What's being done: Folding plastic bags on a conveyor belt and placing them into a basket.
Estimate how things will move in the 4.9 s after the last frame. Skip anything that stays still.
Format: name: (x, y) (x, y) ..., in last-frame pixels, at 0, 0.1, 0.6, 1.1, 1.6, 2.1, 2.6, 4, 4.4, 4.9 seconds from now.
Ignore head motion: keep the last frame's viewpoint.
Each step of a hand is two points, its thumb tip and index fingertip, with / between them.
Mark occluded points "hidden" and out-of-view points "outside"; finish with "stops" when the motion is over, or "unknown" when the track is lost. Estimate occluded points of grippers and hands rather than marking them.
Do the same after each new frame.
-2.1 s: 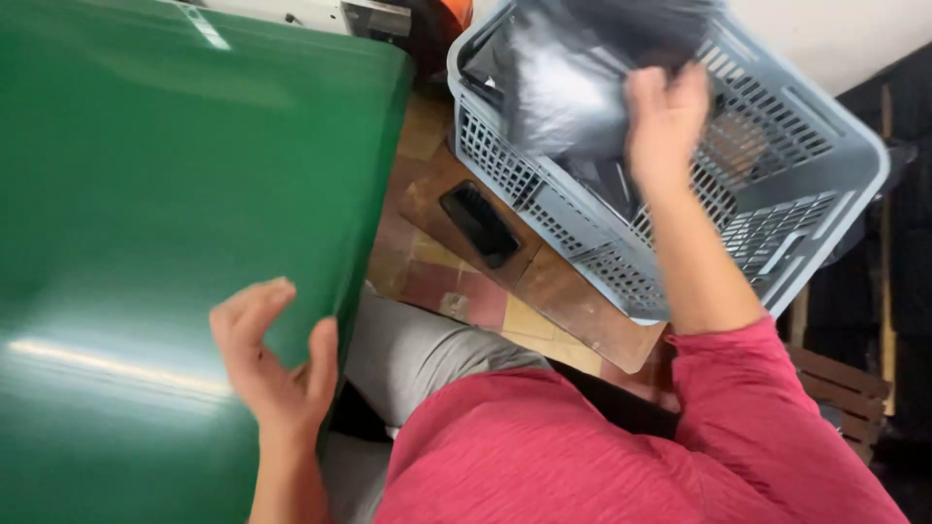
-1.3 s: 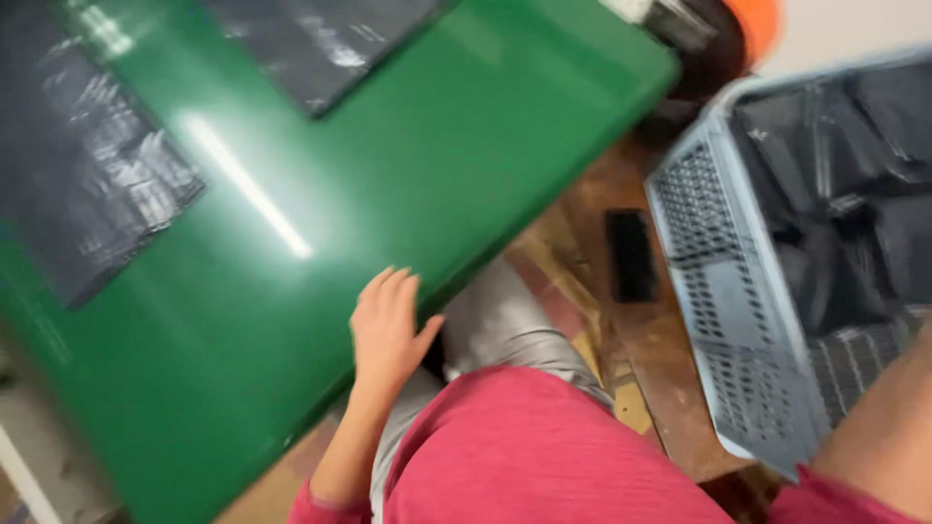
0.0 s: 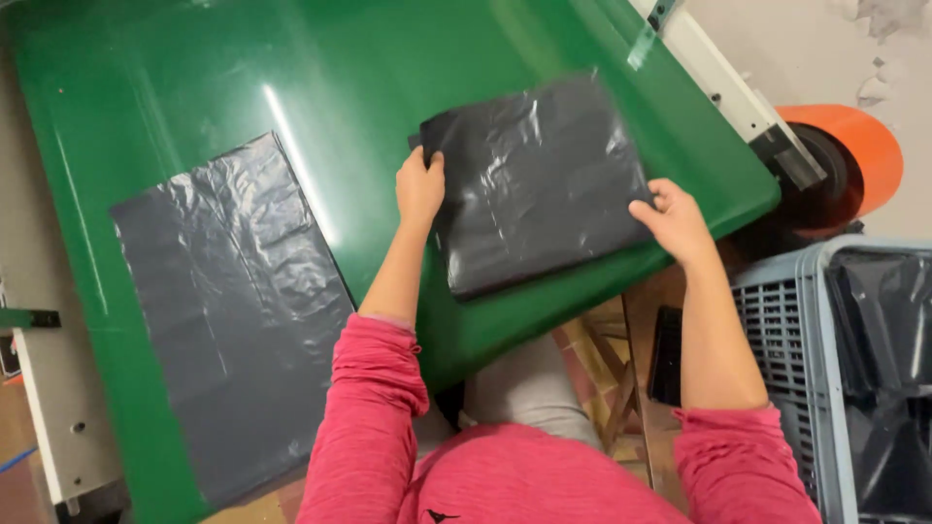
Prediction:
black plastic bag: (536, 183) (531, 186) (526, 181) (535, 202) (560, 213) (573, 218) (605, 246) (573, 248) stops
black plastic bag: (233, 313) (233, 313) (233, 313) (233, 313) (233, 313) (233, 313) (233, 313) (289, 307) (330, 311) (342, 257)
left hand: (442, 153)/(436, 155) (439, 153)/(429, 152) (505, 176)/(489, 147) (431, 182)/(479, 181) (482, 218)/(461, 195) (549, 270)/(518, 208) (568, 235)/(567, 266) (239, 460)/(231, 434) (228, 500)/(225, 467) (205, 252)/(193, 254)
right hand: (635, 205)/(638, 192) (626, 211)/(634, 197) (557, 102)/(544, 70) (576, 131)/(573, 129) (613, 234)/(610, 217) (601, 191)/(635, 147) (588, 315)/(576, 291) (370, 423)/(336, 418) (448, 380)/(404, 381) (353, 191)/(358, 176)

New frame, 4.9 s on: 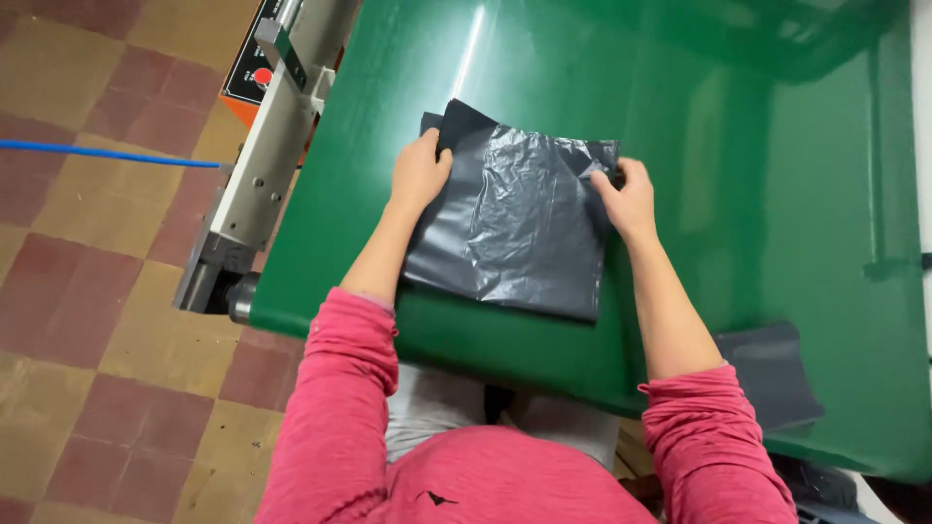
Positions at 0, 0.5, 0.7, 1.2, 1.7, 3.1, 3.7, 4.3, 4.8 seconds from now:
black plastic bag: (513, 215) (507, 213) (513, 203) (506, 239) (515, 247) (879, 411) outside outside outside
left hand: (446, 151)/(435, 145) (469, 161)/(452, 133) (472, 149)/(489, 173) (385, 210)/(397, 188) (421, 286)/(421, 281) (849, 364)/(831, 329) (917, 505)/outside outside (760, 479)/(787, 466)
right hand: (595, 175)/(606, 164) (566, 171)/(571, 151) (573, 165)/(574, 146) (581, 282)/(575, 275) (534, 316)/(524, 284) (887, 428)/outside outside outside outside

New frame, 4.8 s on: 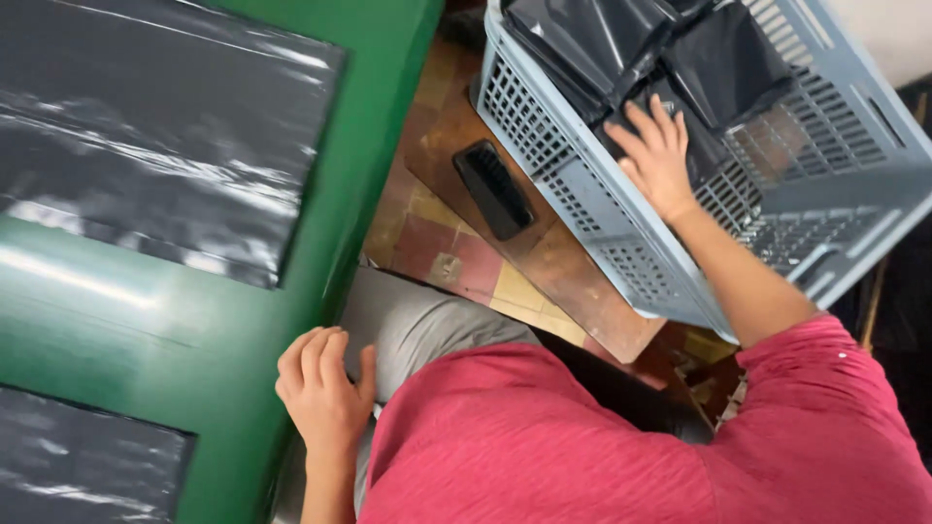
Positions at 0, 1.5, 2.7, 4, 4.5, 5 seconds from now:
black plastic bag: (663, 134) (606, 211) (606, 211) (606, 211) (606, 211) hidden
black plastic bag: (153, 131) (104, 202) (191, 239) (228, 295) (276, 253) (250, 269)
left hand: (369, 340)/(344, 328) (285, 309)/(258, 312) (48, 280)/outside (232, 389)/(166, 368) (185, 289)/(231, 305) (218, 321)/(157, 329)
right hand: (620, 157)/(611, 128) (272, 94)/(255, 47) (173, 146)/(145, 119) (242, 279)/(205, 232) (313, 289)/(299, 279) (327, 276)/(321, 250)

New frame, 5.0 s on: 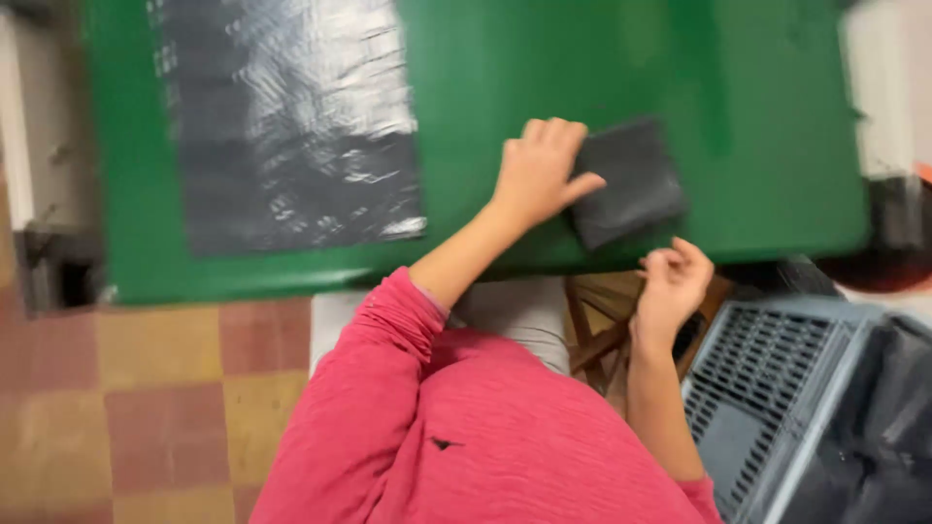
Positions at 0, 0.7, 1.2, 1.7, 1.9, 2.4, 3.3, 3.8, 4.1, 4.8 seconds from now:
black plastic bag: (626, 182) (611, 225) (611, 225) (611, 225) (611, 225) (611, 225) (611, 225) (611, 225) (611, 225) (662, 372)
black plastic bag: (291, 116) (284, 131) (302, 138) (372, 109) (366, 101) (366, 103) (377, 153) (417, 147) (423, 162) (450, 265)
left hand: (595, 181)/(574, 134) (337, 274)/(300, 226) (279, 309)/(273, 291) (216, 44)/(209, 50) (221, 10)/(210, 3) (288, 52)/(261, 36) (307, 222)/(293, 219) (377, 121)/(344, 115) (404, 132)/(375, 120) (408, 267)/(406, 244)
right hand: (648, 253)/(664, 237) (389, 227)/(394, 215) (417, 275)/(406, 259) (457, 51)/(462, 12) (422, 5)/outside (402, 23)/(401, 4) (356, 242)/(334, 206) (445, 175)/(435, 163) (598, 311)/(590, 315) (680, 377)/(697, 365)

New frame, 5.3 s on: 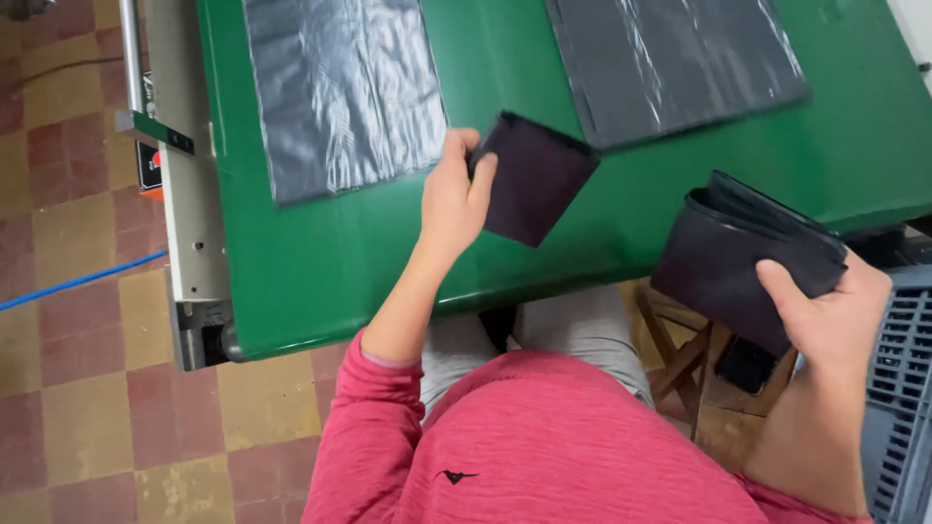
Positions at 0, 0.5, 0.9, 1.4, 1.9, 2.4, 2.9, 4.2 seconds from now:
black plastic bag: (746, 262) (598, 175) (517, 156) (510, 155) (512, 189) stops
black plastic bag: (533, 178) (495, 172) (562, 116) (543, 124) hidden hidden hidden hidden
black plastic bag: (347, 90) (347, 90) (347, 90) (347, 90) (334, 213) (288, 273) (351, 226) (330, 222)
left hand: (489, 153)/(475, 143) (478, 149)/(473, 156) (473, 138)/(464, 141) (477, 157)/(444, 135) (257, 330)/(271, 324) (210, 399)/(242, 395) (259, 211)/(254, 204) (290, 302)/(281, 282)
right hand: (768, 269)/(783, 248) (630, 156)/(633, 130) (536, 135)/(542, 125) (530, 142)/(560, 108) (446, 298)/(411, 284) (468, 321)/(447, 305) (404, 141)/(407, 108) (384, 267)/(364, 246)

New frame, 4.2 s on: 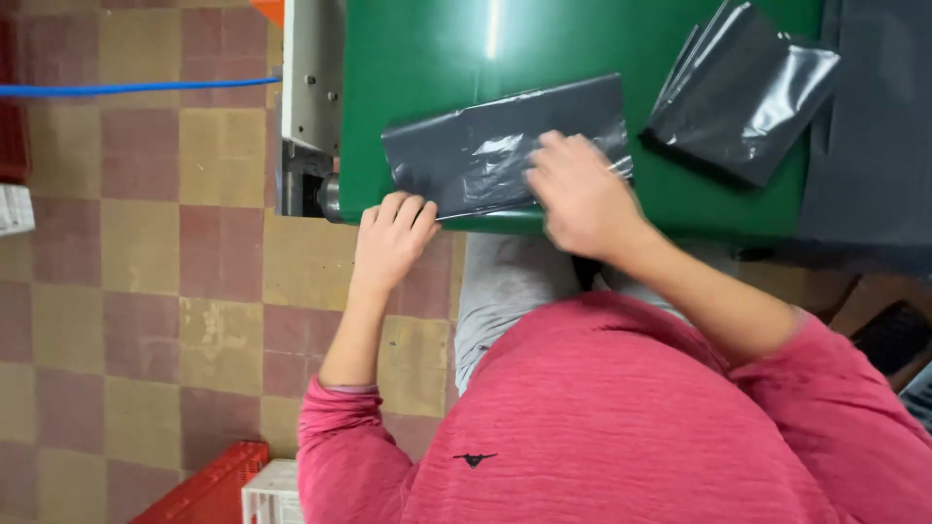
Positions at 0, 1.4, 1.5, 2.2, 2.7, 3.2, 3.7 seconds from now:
black plastic bag: (502, 150) (665, 140) (747, 97) (700, 130) (667, 107) stops
left hand: (432, 231)/(429, 209) (600, 133)/(579, 124) (687, 53)/(652, 53) (326, 30)/(272, 23) (279, 55)/(244, 31) (274, 42)/(230, 26) (270, 37)/(226, 23)
right hand: (550, 209)/(533, 182) (700, 169)/(775, 114) (791, 97)/(873, 57) (765, 126)/(823, 94) (788, 100)/(830, 78) unknown

